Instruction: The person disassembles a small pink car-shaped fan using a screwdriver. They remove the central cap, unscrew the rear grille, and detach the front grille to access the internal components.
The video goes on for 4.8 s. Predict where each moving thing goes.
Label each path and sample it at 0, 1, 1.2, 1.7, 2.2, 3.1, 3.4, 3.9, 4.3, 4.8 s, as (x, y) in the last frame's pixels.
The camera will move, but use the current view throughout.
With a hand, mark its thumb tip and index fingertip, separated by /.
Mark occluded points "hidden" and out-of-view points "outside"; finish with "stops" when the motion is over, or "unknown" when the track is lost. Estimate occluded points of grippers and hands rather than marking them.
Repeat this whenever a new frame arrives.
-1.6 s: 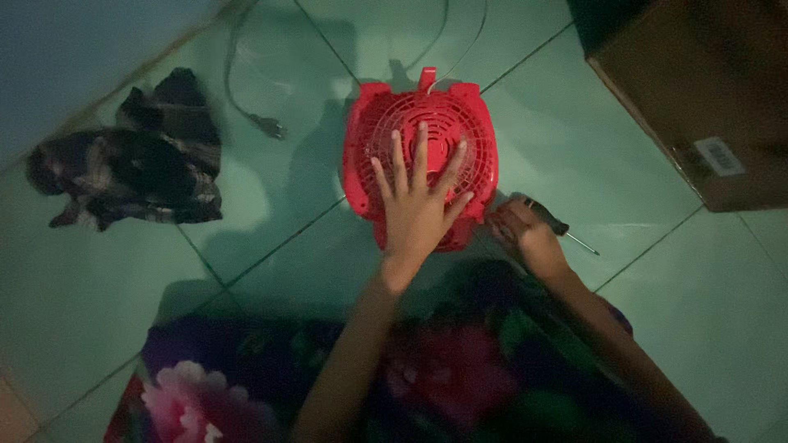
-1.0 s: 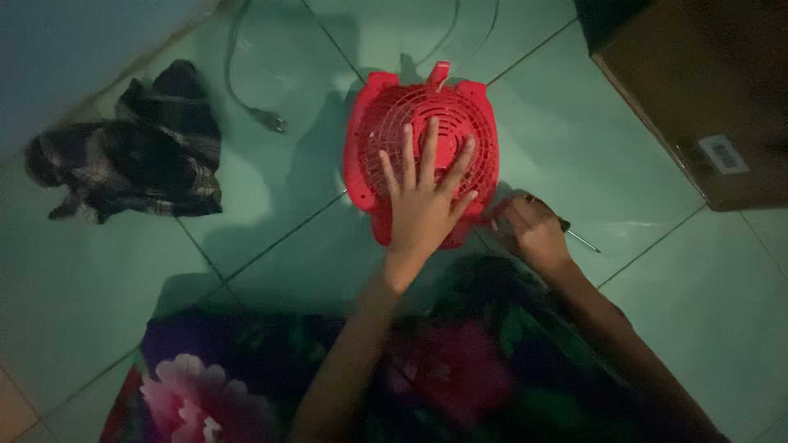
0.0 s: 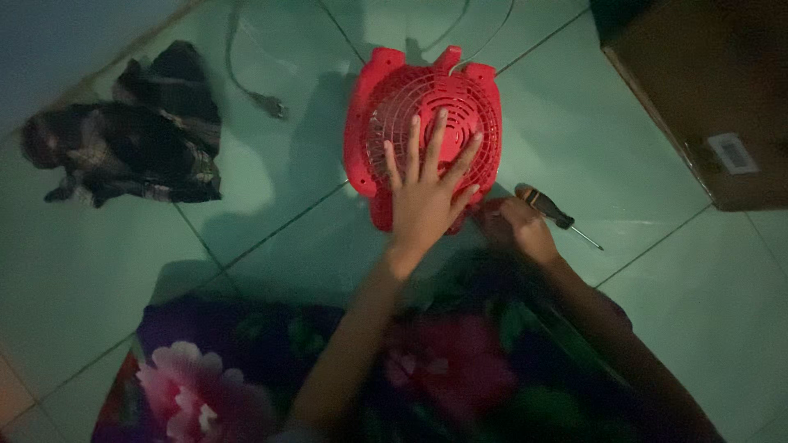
black and orange screwdriver: (559, 217) (561, 211) (564, 197) (546, 213) (540, 215) (536, 219) (528, 223) (534, 213) (532, 206) (533, 213)
left hand: (483, 183)/(480, 136) (478, 193)/(475, 130) (480, 196)/(469, 129) (476, 195)/(467, 129) (475, 193)/(466, 130) (478, 194)/(467, 132) (476, 196)/(466, 133) (476, 194)/(465, 132) (476, 194)/(464, 131) (477, 201)/(466, 138)
right hand: (495, 218)/(495, 211) (522, 214)/(554, 182) (547, 210)/(573, 192) (550, 215)/(573, 199) (542, 220)/(566, 203) (536, 223)/(565, 205) (528, 251)/(520, 227) (542, 208)/(564, 210) (536, 228)/(540, 187) (540, 206)/(561, 202)

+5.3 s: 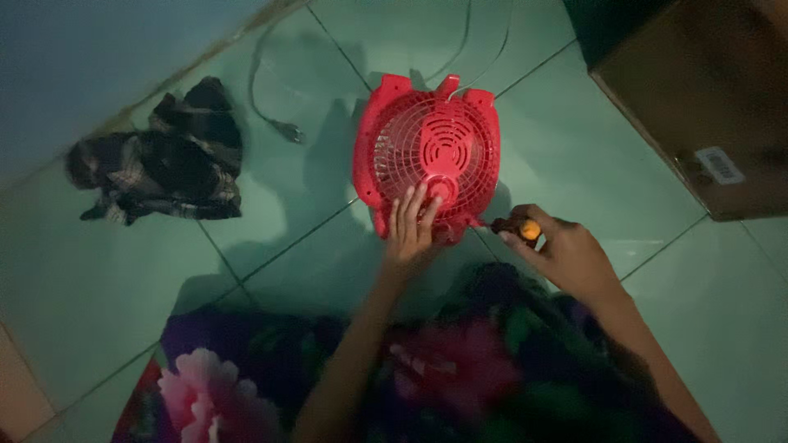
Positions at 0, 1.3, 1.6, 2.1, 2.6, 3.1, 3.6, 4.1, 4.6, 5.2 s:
left hand: (450, 233)/(434, 201) (441, 245)/(440, 230) (441, 244)/(441, 232) (440, 250)/(440, 227) (439, 241)/(438, 231) stops
right hand: (510, 244)/(521, 217) (510, 235)/(503, 216) (507, 224)/(501, 197) (509, 215)/(503, 206) (504, 236)/(518, 201) (521, 232)/(508, 208) (503, 219)/(530, 199) (508, 233)/(504, 202) (529, 188)/(536, 206) (521, 214)/(542, 216)

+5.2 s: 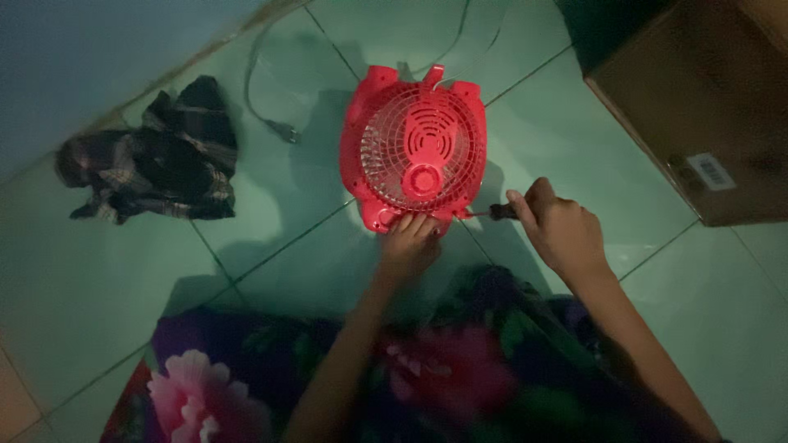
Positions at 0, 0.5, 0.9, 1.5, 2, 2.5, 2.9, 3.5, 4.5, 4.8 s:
right hand: (519, 210)/(540, 212) (514, 235)/(519, 203) (509, 208)/(535, 191) (512, 200)/(531, 197) (522, 237)/(541, 207) (535, 207)/(560, 216) (530, 232)/(544, 206) (516, 218)/(530, 187) (504, 206)/(517, 192) (507, 216)/(523, 203)

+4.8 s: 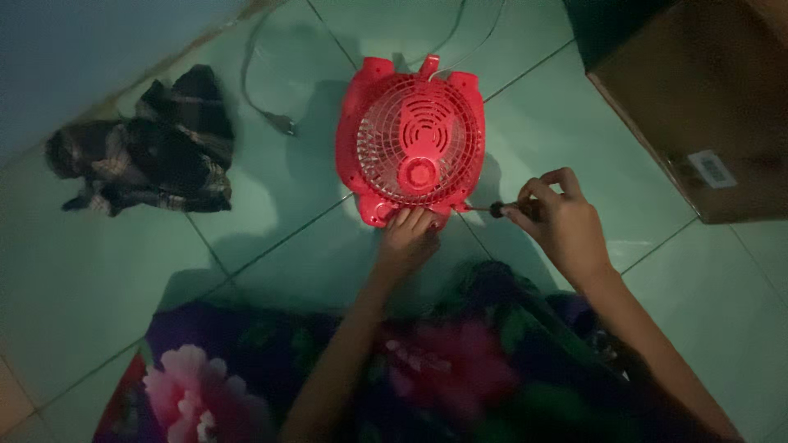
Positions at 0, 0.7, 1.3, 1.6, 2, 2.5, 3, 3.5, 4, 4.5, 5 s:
black and orange screwdriver: (506, 209) (510, 210) (504, 213) (506, 218) (515, 208) (508, 202) (508, 193) (511, 209) stops
left hand: (434, 237)/(431, 223) (432, 236)/(433, 219) (433, 232)/(432, 218) (431, 234)/(434, 217) (434, 230)/(432, 215) (437, 228)/(440, 212) (441, 230)/(436, 217) (442, 226)/(440, 216) (439, 231)/(444, 220) (446, 234)/(443, 226) (441, 235)/(453, 216)
right hand: (508, 212)/(525, 199) (521, 214)/(536, 210) (517, 233)/(523, 202) (512, 231)/(540, 244) (525, 228)/(548, 208) (521, 218)/(524, 197) (515, 207)/(532, 176) (532, 220)/(529, 201) (517, 186)/(522, 215) (548, 217)/(525, 199) (512, 214)/(533, 222)

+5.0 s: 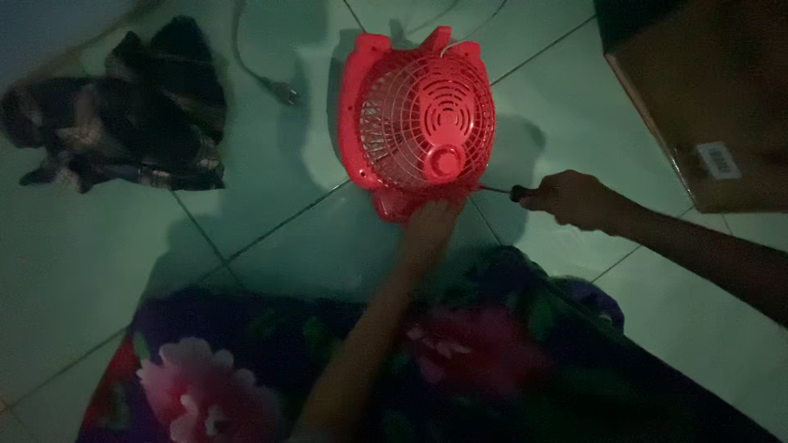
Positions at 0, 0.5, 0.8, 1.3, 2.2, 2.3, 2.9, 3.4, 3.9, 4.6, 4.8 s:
black and orange screwdriver: (523, 194) (524, 189) (518, 188) (518, 197) (513, 194) (510, 191) (515, 178) (500, 183) (517, 184) (519, 193) (518, 191)
left hand: (447, 222)/(459, 202) (454, 213)/(454, 203) (450, 213)/(449, 209) (455, 215)/(446, 213) (451, 208)/(456, 187) (452, 207)/(456, 187) (452, 212)/(449, 200) (453, 208)/(458, 188) stops
right hand: (525, 202)/(543, 210) (535, 205)/(541, 184) (541, 190)/(535, 175) (531, 216)/(538, 193) (525, 211)/(524, 188) (526, 201)/(513, 185) (505, 189)/(561, 198) (512, 188)/(521, 176) (529, 200)/(546, 183) (533, 209)/(540, 189) (532, 206)/(539, 191)

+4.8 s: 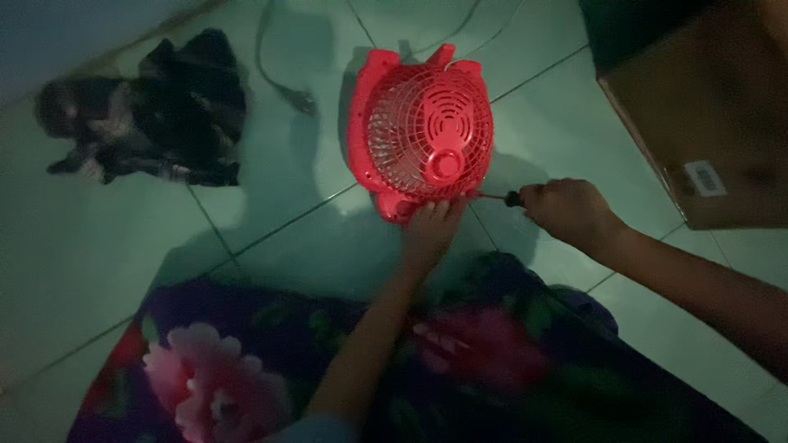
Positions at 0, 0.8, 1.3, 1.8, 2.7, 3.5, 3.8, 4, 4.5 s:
small pink fan: (420, 133) (416, 136) (415, 134) (408, 138) (415, 129) (418, 130) (418, 128) (420, 131) (437, 127)
black and orange screwdriver: (517, 199) (525, 199) (520, 202) (520, 200) (511, 178) (501, 185) (509, 179) (517, 180) (517, 191)
left hand: (451, 216)/(459, 196) (454, 213)/(459, 194) (455, 214)/(453, 207) (446, 218)/(453, 193) (449, 214)/(453, 194) (451, 212)/(459, 193) (455, 213)/(457, 197) (460, 206)/(458, 200) (466, 145)/(481, 103)
right hand: (531, 214)/(537, 200) (545, 214)/(547, 186) (532, 217)/(539, 203) (522, 211)/(543, 223) (500, 189)/(543, 193) (510, 193)/(481, 182) (508, 185)/(510, 167) (510, 186)/(524, 173) (538, 198)/(517, 183)

